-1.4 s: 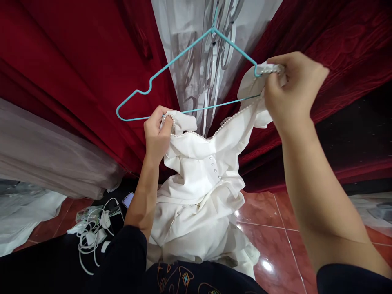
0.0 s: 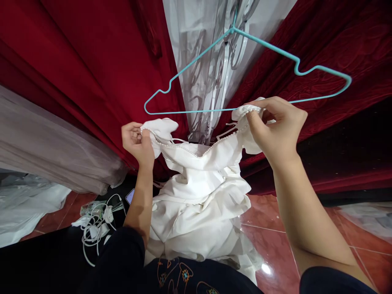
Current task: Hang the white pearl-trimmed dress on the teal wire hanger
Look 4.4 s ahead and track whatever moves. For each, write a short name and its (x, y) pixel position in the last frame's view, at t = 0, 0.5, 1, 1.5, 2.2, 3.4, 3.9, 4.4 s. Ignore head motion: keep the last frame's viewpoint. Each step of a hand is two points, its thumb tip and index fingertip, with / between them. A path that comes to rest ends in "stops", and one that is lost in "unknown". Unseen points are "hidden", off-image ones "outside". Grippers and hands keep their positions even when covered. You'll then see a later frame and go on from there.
white pearl-trimmed dress: (199, 192) (204, 191) (208, 191) (204, 192) (199, 193) stops
teal wire hanger: (236, 78) (235, 77) (233, 77) (234, 76) (235, 76) (245, 80) (234, 79) (230, 77)
left hand: (146, 128)/(142, 125) (140, 85)/(133, 77) (159, 55)/(153, 62) (183, 93)/(188, 88) (193, 122)/(210, 118) (194, 125)/(212, 121) (189, 125)/(209, 121) (191, 122)/(209, 117)
right hand: (251, 112)/(243, 112) (249, 113)/(243, 115) (247, 113)/(239, 114) (249, 112)/(241, 113) (266, 112)/(256, 110) unknown

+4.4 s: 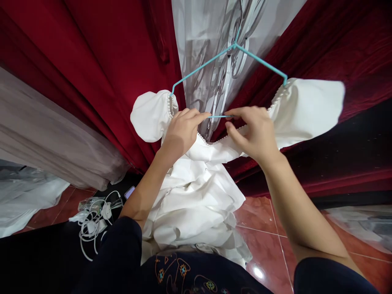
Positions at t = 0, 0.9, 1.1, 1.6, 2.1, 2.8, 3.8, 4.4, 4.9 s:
white pearl-trimmed dress: (196, 188) (209, 194) (211, 195) (193, 191) (195, 190) (200, 191) (207, 183) (210, 183) (212, 185)
teal wire hanger: (232, 86) (236, 89) (235, 88) (228, 87) (224, 86) (224, 87) (222, 84) (222, 84) (233, 82)
left hand: (194, 123)/(210, 119) (164, 103)/(171, 93) (162, 101)/(170, 92) (117, 98)/(119, 92) (141, 122)/(134, 116) (163, 130)/(161, 122) (167, 101)/(175, 111) (172, 103)/(182, 117) (182, 105)/(190, 117)
right hand: (229, 126)/(225, 120) (236, 130)/(228, 123) (237, 129)/(228, 122) (224, 128)/(218, 122) (226, 127)/(218, 120) (226, 127)/(216, 120) (226, 125)/(216, 118) (311, 86)/(303, 79) (280, 128)/(281, 115)

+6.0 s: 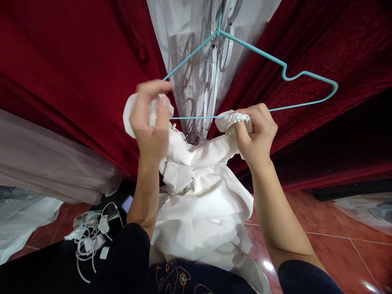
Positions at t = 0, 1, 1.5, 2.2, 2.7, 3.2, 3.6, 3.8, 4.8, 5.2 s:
white pearl-trimmed dress: (201, 196) (204, 193) (203, 193) (202, 192) (202, 194) (197, 190) (198, 186) (202, 184) (203, 191) (202, 196)
teal wire hanger: (224, 80) (214, 80) (214, 81) (211, 82) (217, 80) (218, 80) (214, 80) (211, 80) (206, 80) (223, 79)
left hand: (166, 91)/(176, 84) (202, 126)/(217, 116) (193, 126)/(213, 119) (185, 128)/(210, 121) (199, 127)/(213, 119) (141, 98)/(147, 84) (119, 114)/(128, 110) (165, 124)/(164, 114) (161, 113)/(164, 114) (164, 135)/(171, 130)
right hand: (237, 118)/(230, 118) (346, 53)/(374, 24) unknown

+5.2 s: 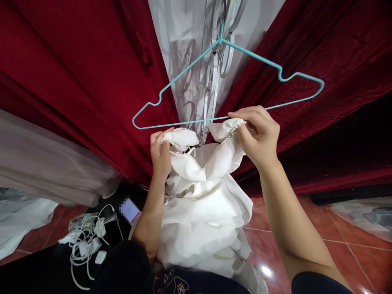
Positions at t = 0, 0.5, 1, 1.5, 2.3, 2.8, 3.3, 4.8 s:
white pearl-trimmed dress: (202, 200) (195, 196) (196, 198) (194, 198) (200, 201) (201, 197) (201, 196) (197, 196)
teal wire hanger: (223, 85) (221, 86) (220, 86) (219, 86) (230, 87) (213, 86) stops
left hand: (164, 138)/(171, 133) (131, 94)/(135, 73) (130, 95)/(143, 83) (126, 94)/(131, 70) (204, 126)/(220, 126) (196, 126)/(210, 127) (197, 126)/(212, 126) (135, 122)/(134, 119)
right hand: (235, 122)/(227, 116) (235, 125)/(226, 120) (233, 126)/(226, 122) (231, 126)/(223, 123) (246, 144)/(239, 126) (331, 73)/(331, 66) (321, 64)/(321, 56) (216, 129)/(205, 121)

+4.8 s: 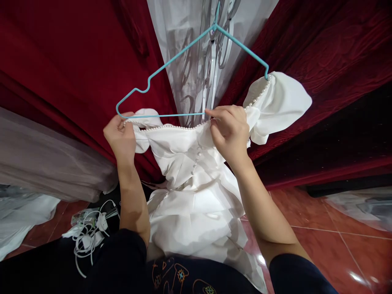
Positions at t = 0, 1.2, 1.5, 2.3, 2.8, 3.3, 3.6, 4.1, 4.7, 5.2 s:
teal wire hanger: (211, 78) (198, 76) (200, 74) (223, 76) (220, 74) (215, 75) (209, 76) (212, 76) stops
left hand: (133, 117)/(132, 114) (165, 111)/(158, 115) (168, 111)/(163, 115) (116, 85)/(108, 89) (175, 80)/(180, 75) (195, 118)/(212, 118) (192, 117)/(209, 118) (194, 118)/(210, 120) (197, 122)/(212, 123) (155, 98)/(154, 81)
right hand: (214, 123)/(203, 115) (292, 79)/(282, 76) (252, 123)/(245, 121) (242, 114)/(236, 111) (236, 113)/(232, 113) (267, 125)/(270, 108) (328, 66)/(348, 50) (316, 64)/(318, 54) (207, 124)/(205, 114) (213, 122)/(203, 115)

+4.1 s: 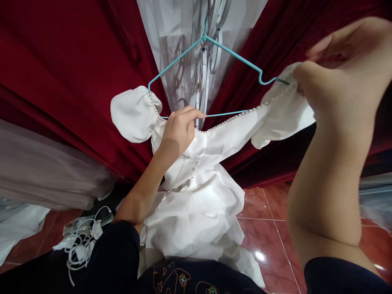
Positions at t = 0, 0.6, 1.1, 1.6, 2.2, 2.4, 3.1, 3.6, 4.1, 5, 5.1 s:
teal wire hanger: (205, 82) (206, 83) (206, 81) (201, 84) (200, 80) (197, 80) (205, 81) (213, 81) (210, 83) (203, 81) (206, 81)
left hand: (189, 121)/(205, 122) (192, 125)/(207, 125) (151, 102)/(149, 86) (133, 117)/(131, 117) (162, 118)/(162, 119) (159, 118)/(159, 119) (171, 121)/(171, 118) (114, 108)/(110, 100) (120, 91)/(126, 85) (125, 70)/(106, 33) (122, 63)/(104, 31)
right hand: (296, 72)/(297, 63) (202, 127)/(199, 117) (207, 125)/(198, 118) (207, 125)/(195, 120) (241, 97)/(257, 77) (279, 78)/(275, 70) (236, 111)/(226, 110) (235, 112)/(227, 112) (232, 114)/(226, 113) (227, 119)/(218, 115) (229, 117)/(222, 114)

